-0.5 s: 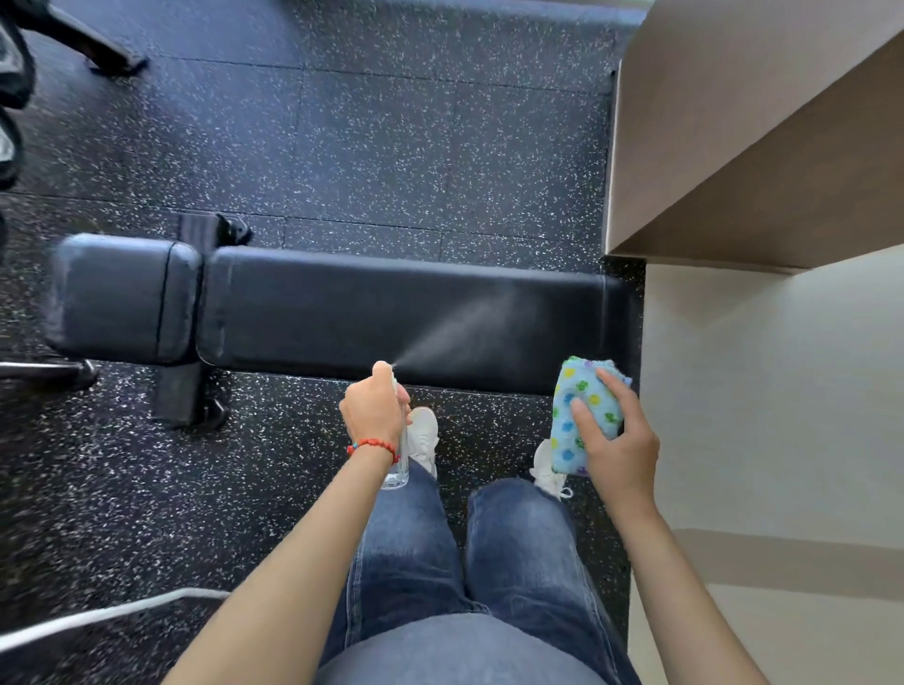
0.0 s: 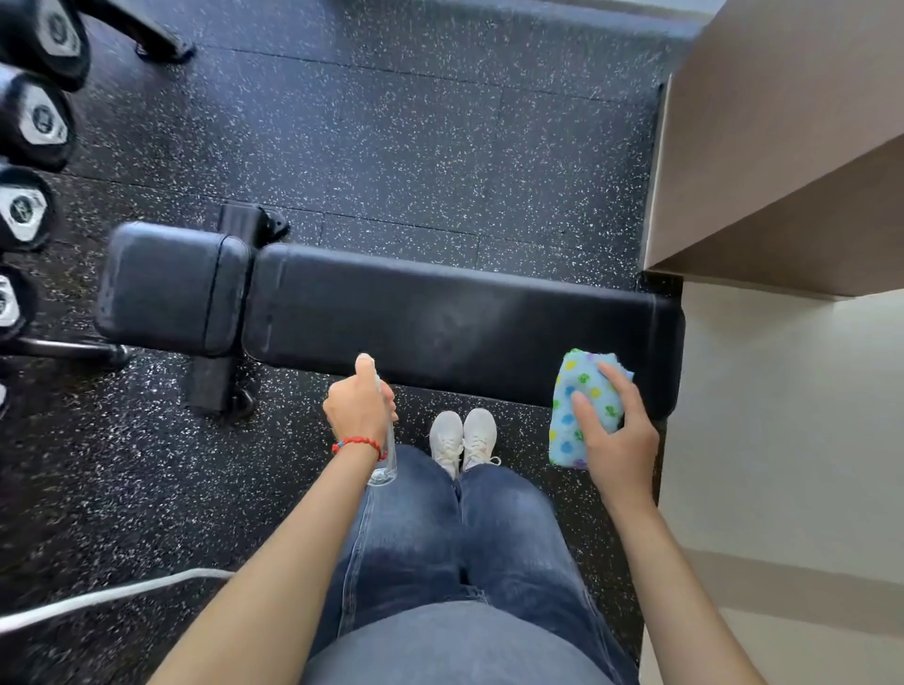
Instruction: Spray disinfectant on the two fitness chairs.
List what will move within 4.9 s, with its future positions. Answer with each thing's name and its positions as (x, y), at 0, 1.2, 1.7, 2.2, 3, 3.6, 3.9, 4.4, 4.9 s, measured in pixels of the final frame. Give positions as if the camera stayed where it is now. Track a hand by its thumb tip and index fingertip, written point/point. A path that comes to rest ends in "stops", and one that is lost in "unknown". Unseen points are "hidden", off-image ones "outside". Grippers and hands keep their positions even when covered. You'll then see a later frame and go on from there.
small clear spray bottle: (384, 432) (102, 383) (42, 367) (10, 364) outside (21, 664) outside outside outside
blue polka-dot cleaning cloth: (583, 407) (262, 342) (203, 320) (145, 301) (110, 308) (46, 475) outside outside outside
left hand: (367, 360)/(400, 399) (87, 324)/(125, 350) (8, 310)/(55, 331) outside/(2, 330) outside outside/(3, 632) outside outside outside
right hand: (576, 395)/(595, 365) (259, 335)/(267, 302) (194, 315)/(207, 281) (140, 301)/(135, 265) (96, 314)/(84, 277) (44, 485)/outside outside outside outside

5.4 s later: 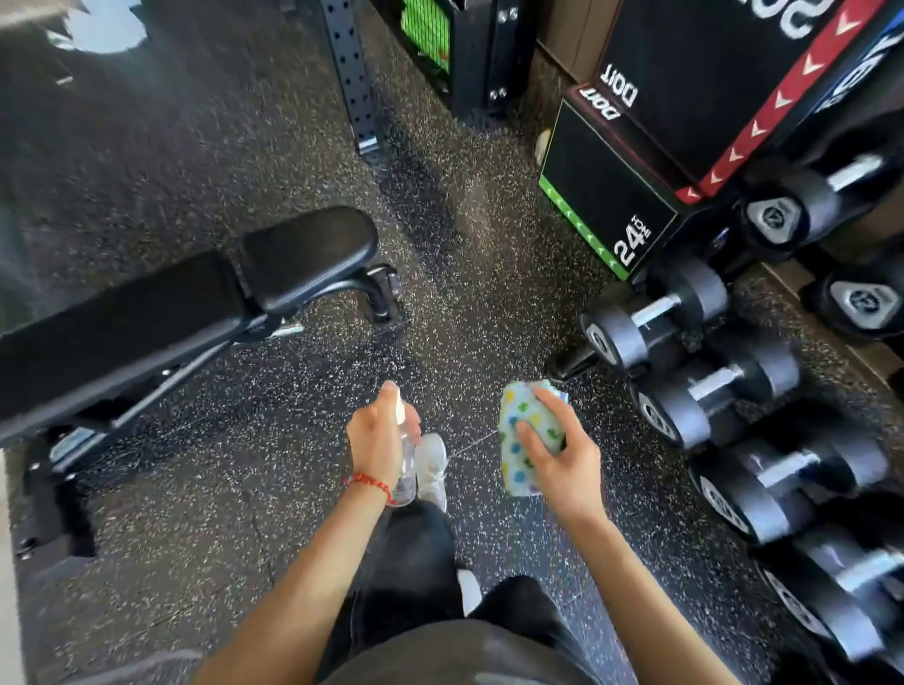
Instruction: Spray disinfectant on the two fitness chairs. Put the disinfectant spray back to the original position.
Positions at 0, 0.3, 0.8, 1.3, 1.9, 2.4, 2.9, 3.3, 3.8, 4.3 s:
small clear spray bottle: (404, 452) (409, 291) (470, 155) (509, 61) outside outside outside outside outside outside
blue polka-dot cleaning cloth: (530, 435) (521, 278) (557, 138) (578, 59) outside outside outside outside outside outside
left hand: (386, 381)/(419, 427) (399, 235)/(425, 275) (459, 113)/(481, 138) (502, 23)/(518, 51) outside outside outside outside outside outside
right hand: (519, 424)/(530, 390) (516, 268)/(529, 244) (552, 131)/(563, 107) (573, 51)/(582, 38) outside outside outside outside outside outside

